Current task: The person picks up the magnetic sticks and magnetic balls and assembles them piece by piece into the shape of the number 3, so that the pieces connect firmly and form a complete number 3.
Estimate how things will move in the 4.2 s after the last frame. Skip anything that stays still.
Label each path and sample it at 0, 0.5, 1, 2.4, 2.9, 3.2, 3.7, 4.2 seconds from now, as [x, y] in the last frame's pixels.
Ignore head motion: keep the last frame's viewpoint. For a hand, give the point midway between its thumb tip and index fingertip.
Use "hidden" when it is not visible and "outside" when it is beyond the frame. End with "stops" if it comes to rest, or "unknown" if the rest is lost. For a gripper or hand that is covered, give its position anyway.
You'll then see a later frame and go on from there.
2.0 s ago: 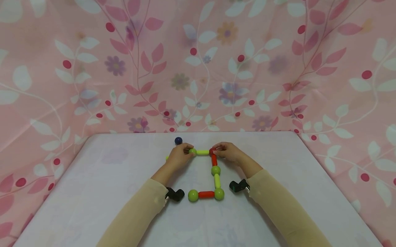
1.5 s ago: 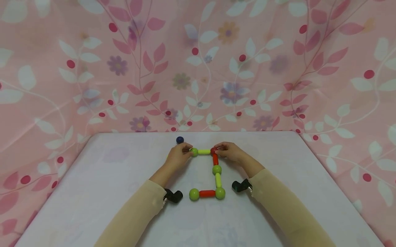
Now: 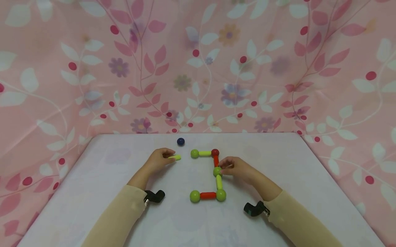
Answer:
yellow-green magnetic stick: [174, 158] [174, 158] [176, 159] [200, 169] [205, 169] stops
left hand: [173, 157] [173, 159] [175, 161] [198, 171] [203, 170] stops

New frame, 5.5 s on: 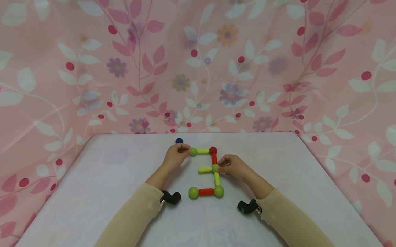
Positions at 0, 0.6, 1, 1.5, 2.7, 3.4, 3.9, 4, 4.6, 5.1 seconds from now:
dark blue magnetic ball: [179, 141] [179, 142] [179, 142] [178, 141] [180, 147] [183, 154] [186, 160] [187, 162] [192, 167] [193, 169]
left hand: [189, 150] [181, 142] [181, 140] [180, 140] [180, 146] [182, 154] [185, 160] [186, 162] [190, 167] [192, 169]

